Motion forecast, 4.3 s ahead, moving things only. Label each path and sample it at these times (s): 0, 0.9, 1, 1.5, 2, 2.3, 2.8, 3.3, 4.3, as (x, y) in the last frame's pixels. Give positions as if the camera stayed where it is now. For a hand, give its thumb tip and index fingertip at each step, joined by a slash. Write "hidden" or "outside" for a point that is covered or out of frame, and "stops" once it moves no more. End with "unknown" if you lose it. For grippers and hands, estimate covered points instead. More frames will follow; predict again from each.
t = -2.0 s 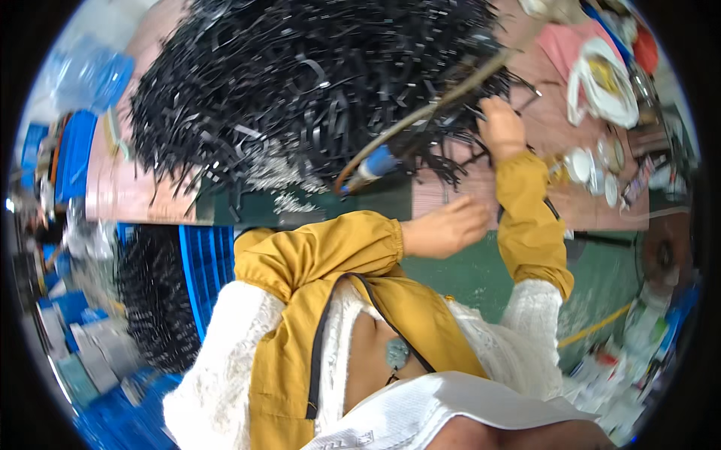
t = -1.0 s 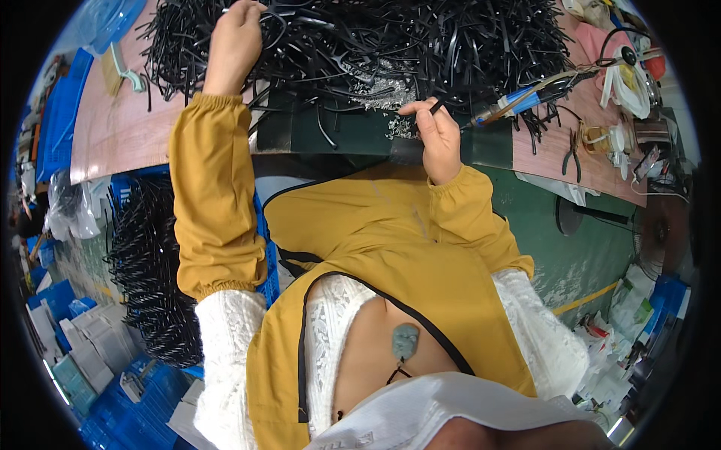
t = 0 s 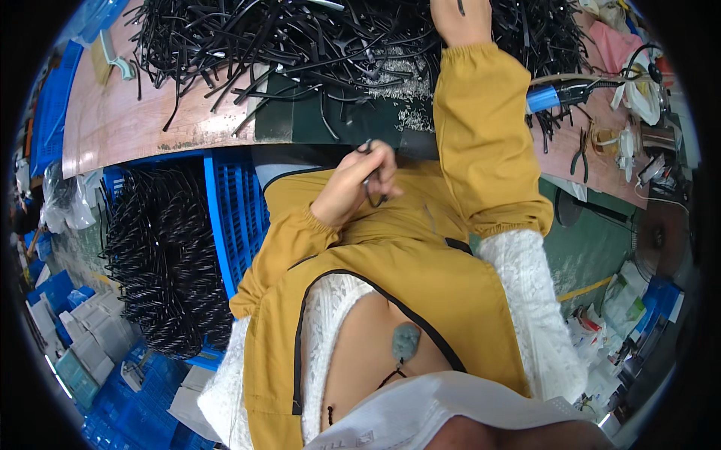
blue and black electric screwdriver: (548, 98) (548, 98) (548, 98) (548, 98) (548, 98) (548, 98) (548, 98) (548, 98) (517, 82)
black eyeglass frame: (372, 174) (395, 181) (396, 179) (397, 175) (326, 130) (354, 128) (405, 194) (410, 196) (412, 188)
black eyeglass temple arm: (461, 8) (478, 121) (480, 122) (478, 128) (402, 149) (345, 148) (413, 190) (420, 193) (413, 176)
black eyeglass temple arm: hidden hidden hidden hidden (312, 43) (471, 122) (460, 120) (437, 128) (378, 109)
left hand: (375, 142)/(381, 165) (421, 188)/(400, 158) (422, 186)/(401, 158) (418, 176)/(399, 147) (288, 87)/(328, 119) (343, 98)/(369, 140) (417, 170)/(434, 166) (417, 170)/(435, 167) (413, 155)/(433, 160)
right hand: outside (439, 125)/(440, 120) (437, 126)/(439, 121) (433, 138)/(431, 131) (348, 37)/(346, 31) (471, 111)/(455, 89) (437, 135)/(437, 129) (430, 135)/(431, 130) (535, 52)/(518, 47)

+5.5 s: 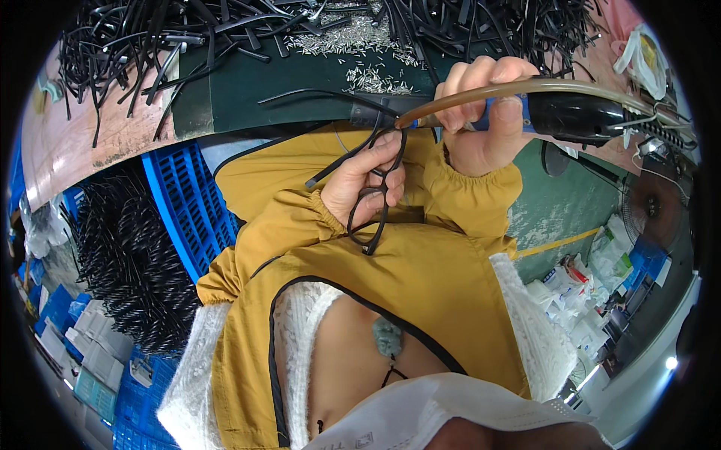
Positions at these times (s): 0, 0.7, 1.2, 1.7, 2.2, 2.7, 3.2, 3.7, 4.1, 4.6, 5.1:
blue and black electric screwdriver: (516, 114) (562, 72) (562, 72) (562, 72) (562, 72) (562, 72) (562, 72) (562, 72) (552, 61) (519, 40) (525, 62)
black eyeglass frame: (381, 182) (378, 176) (377, 253) (327, 124) (339, 146) (348, 155) (351, 154) (373, 176) (383, 176) (374, 176) (370, 178)
black eyeglass temple arm: (338, 164) (310, 154) (328, 172) (476, 147) (471, 99) (472, 109) (470, 104) (450, 160) (447, 150) (446, 150) (441, 149)
black eyeglass temple arm: (329, 93) (341, 80) (372, 146) (281, 71) (370, 205) (393, 208) (402, 207) (417, 246) (425, 242) (418, 250) (417, 251)
left hand: (392, 133)/(405, 137) (369, 113)/(407, 134) (401, 185)/(430, 237) (323, 106)/(314, 92) (365, 156)/(331, 124) (383, 169)/(347, 136) (385, 162)/(346, 130) (380, 161)/(397, 141) (383, 166)/(405, 141) (389, 161)/(393, 144) (375, 167)/(395, 149)
right hand: (496, 103)/(498, 66) (445, 142)/(437, 122) (396, 215)/(356, 177) (453, 126)/(429, 117) (429, 105)/(426, 101) (420, 102)/(417, 95) (413, 100)/(410, 93) (434, 140)/(424, 127) (586, 50)/(570, 23) (536, 12)/(511, 2) (513, 28)/(492, 17)

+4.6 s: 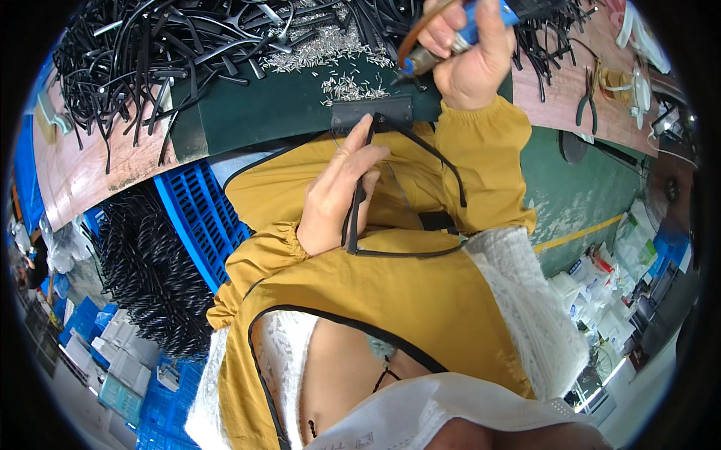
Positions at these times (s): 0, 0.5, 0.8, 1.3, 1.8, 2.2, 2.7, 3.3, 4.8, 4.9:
blue and black electric screwdriver: (484, 22) (484, 45) (462, 41) (501, 33) (533, 40) stops
black eyeglass frame: (360, 183) (359, 186) (355, 189) (154, 171) (137, 151) (125, 136) (114, 131) (134, 141) stops
black eyeglass temple arm: hidden hidden hidden hidden hidden hidden (523, 149) (402, 111) (439, 71) (440, 71)
left hand: (374, 167)/(376, 150) (363, 173)/(377, 155) (361, 170)/(374, 156) (178, 146)/(188, 130) unknown
right hand: outside (468, 10)/(451, 3) (432, 5)/(430, 8) (530, 21)/(528, 0) (542, 22)/(535, 13) (546, 54)/(537, 52) (516, 128)/(494, 137) (357, 81)/(337, 90) (395, 83)/(395, 74) (393, 83)/(392, 74)

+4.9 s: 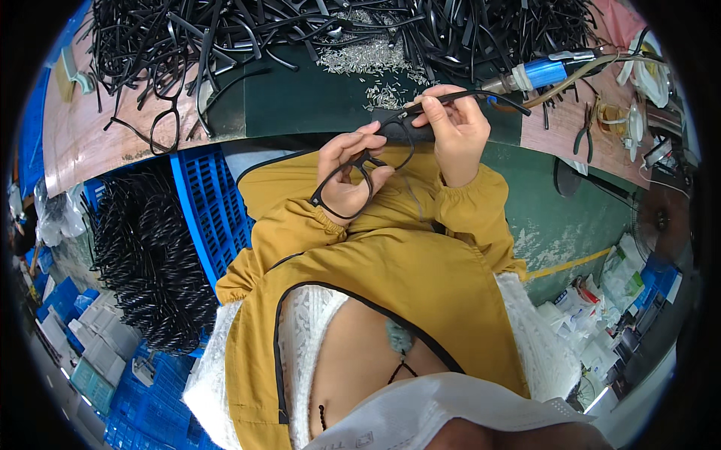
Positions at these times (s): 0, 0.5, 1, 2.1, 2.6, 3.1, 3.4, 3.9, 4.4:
blue and black electric screwdriver: (546, 73) (546, 73) (546, 73) (546, 73) (546, 73) (546, 73) (544, 79) (518, 51) (516, 102)
black eyeglass frame: (364, 159) (378, 166) (273, 151) (379, 184) (386, 188) (380, 170) (363, 147) (402, 195) (398, 186)
black eyeglass temple arm: (467, 93) (462, 110) (379, 187) (363, 250) (398, 261) (399, 277) (379, 256) (314, 232) (306, 216)
black eyeglass temple arm: hidden hidden hidden (444, 104) (424, 90) (382, 89) (345, 57) (370, 89) (361, 94)
left hand: (391, 175)/(357, 133) (401, 174)/(375, 141) (264, 132)/(282, 105) (392, 159)/(414, 149) (398, 157)/(412, 153) (388, 132)/(400, 111) (366, 97)/(384, 91) (414, 158)/(425, 161) (406, 147)/(422, 147)
right hand: (427, 98)/(426, 91) (419, 103)/(420, 99) (261, 64)/(243, 51) (406, 121)/(406, 114) (402, 124)/(403, 117) (573, 129)/(560, 108) (579, 53)/(556, 33) (557, 20)/(527, 11) (498, 82)/(491, 86)

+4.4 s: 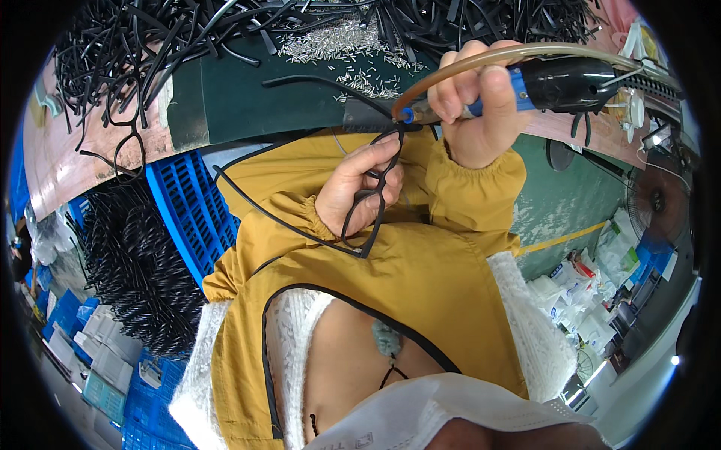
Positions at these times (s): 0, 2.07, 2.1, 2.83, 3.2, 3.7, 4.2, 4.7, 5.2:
blue and black electric screwdriver: (513, 91) (529, 54) (530, 54) (531, 52) (527, 52) (528, 41) (521, 21) (541, 69) (541, 69)
black eyeglass frame: (132, 127) (132, 127) (132, 127) (132, 127) (132, 127) (128, 101) hidden hidden hidden
black eyeglass frame: (380, 182) (110, 210) (104, 215) (114, 231) hidden hidden hidden hidden hidden
left hand: (386, 139)/(404, 138) (132, 205)/(101, 209) (127, 202)/(92, 209) (120, 211)/(85, 239) (81, 166)/(66, 198) (127, 103)/(129, 110) outside unknown
right hand: (492, 68)/(483, 72) (536, 33)/(526, 25) (537, 34)/(526, 26) (519, 32)/(517, 21) (519, 32)/(515, 14) (510, 25)/(509, 11) (494, 22)/(513, 0) (606, 46)/(614, 41) (408, 142)/(400, 123)

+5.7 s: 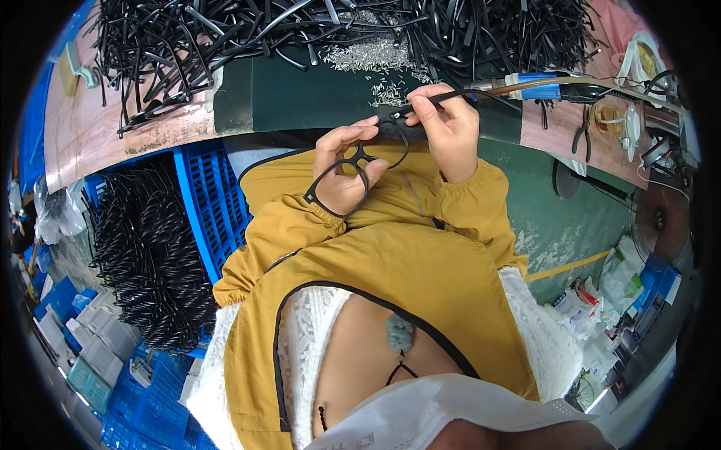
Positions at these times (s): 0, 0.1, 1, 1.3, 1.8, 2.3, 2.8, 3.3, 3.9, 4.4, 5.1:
blue and black electric screwdriver: (541, 88) (541, 88) (541, 88) (541, 88) (541, 88) (541, 88) (515, 63) (521, 114) (524, 79) (510, 73) (493, 71)
black eyeglass frame: (359, 157) (365, 158) (302, 129) (381, 176) (386, 178) (390, 152) (381, 171) (401, 186) (388, 187) (397, 166) (377, 178)
black eyeglass temple arm: (462, 93) (455, 86) (367, 162) (397, 211) (397, 180) (401, 163) (386, 180) (378, 188) (380, 191) (450, 221) (417, 260)
black eyeglass temple arm: hidden hidden (298, 4) (443, 94) (424, 92) (384, 88) (326, 84) (357, 94) (349, 82) (434, 171) (444, 167)
left hand: (389, 168)/(356, 129) (393, 166)/(366, 134) (269, 97)/(315, 85) (395, 147)/(420, 168) (393, 152)/(418, 147) (407, 119)/(410, 98) (385, 142)/(408, 140) (409, 148)/(418, 148) (394, 141)/(418, 145) (402, 150)/(411, 135) (380, 166)/(403, 149)
right hand: (413, 97)/(409, 93) (411, 96)/(410, 92) outside (421, 109)/(426, 102) (411, 110)/(416, 108) (567, 92)/(563, 75) (548, 36)/(518, 20) (545, 127)/(511, 90) (541, 68)/(514, 49) (536, 49)/(500, 26) (501, 43)/(475, 32)

